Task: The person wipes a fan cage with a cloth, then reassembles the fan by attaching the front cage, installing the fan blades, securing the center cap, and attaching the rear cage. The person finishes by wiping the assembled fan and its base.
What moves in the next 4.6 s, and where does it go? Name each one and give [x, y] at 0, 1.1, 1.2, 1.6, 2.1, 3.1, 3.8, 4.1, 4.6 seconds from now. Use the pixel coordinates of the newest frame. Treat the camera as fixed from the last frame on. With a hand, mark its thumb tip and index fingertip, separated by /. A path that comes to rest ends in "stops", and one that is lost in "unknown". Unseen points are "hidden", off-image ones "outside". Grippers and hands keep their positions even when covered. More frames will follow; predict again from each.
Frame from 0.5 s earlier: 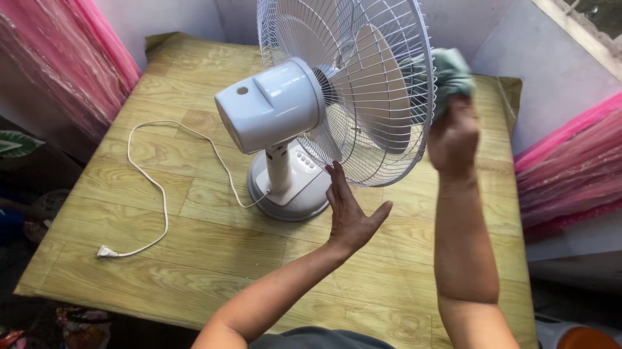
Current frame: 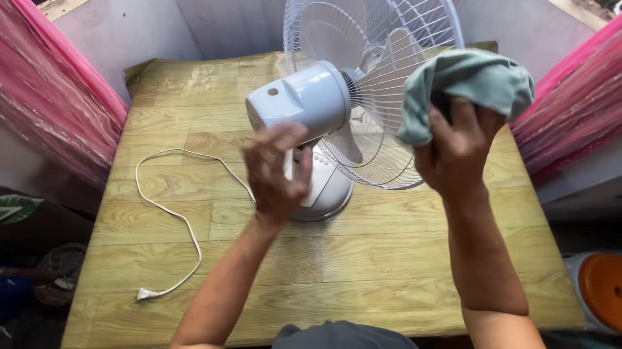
white electric desk fan: [340, 102] [319, 95] [312, 92] [313, 91] [307, 84] [252, 92] [244, 84] [245, 90] [250, 104]
grey-green cloth: [466, 87] [307, 109] [306, 103] [297, 89] [302, 87] [312, 185] [313, 145] [355, 126] [328, 98]
left hand: [308, 154]/[292, 128] [295, 159]/[230, 79] [293, 161]/[225, 82] [296, 161]/[237, 83] [299, 159]/[239, 91] [304, 175]/[285, 143] [256, 127]/[283, 89] [293, 129]/[302, 91] [320, 118]/[293, 85]
right hand: [403, 118]/[416, 89] [258, 83]/[273, 91] [247, 90]/[263, 98] [277, 94]/[286, 70] [297, 90]/[298, 73] [316, 154]/[314, 138] [288, 145]/[308, 121] [355, 127]/[341, 107] [332, 100]/[312, 91]

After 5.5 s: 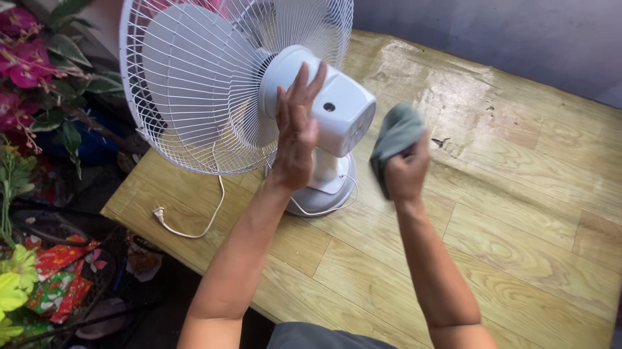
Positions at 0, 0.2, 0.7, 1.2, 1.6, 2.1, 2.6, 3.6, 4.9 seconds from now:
white electric desk fan: [275, 89] [274, 93] [254, 95] [255, 96] [260, 87] [254, 82] [253, 71] [252, 70] [253, 86]
grey-green cloth: [397, 141] [354, 98] [321, 105] [303, 75] [318, 104] [337, 133] [308, 153] hidden [387, 177]
white power cord with plug: [222, 192] [222, 192] [222, 192] [222, 192] [222, 192] [222, 192] [222, 192] [222, 192] [332, 209]
left hand: [312, 122]/[308, 66] [276, 93]/[259, 47] [225, 80]/[98, 18] [226, 71]/[100, 22] [222, 75]/[102, 19] [213, 69]/[102, 12] [200, 67]/[90, 11] [182, 86]/[84, 23] [320, 212]/[321, 216]
right hand: [384, 136]/[386, 132] [339, 135]/[349, 89] [265, 120]/[257, 72] [277, 71]/[314, 77] [275, 129]/[290, 67] [301, 148]/[363, 119] [302, 152]/[321, 132] [252, 161]/[251, 137] [398, 182]/[392, 173]

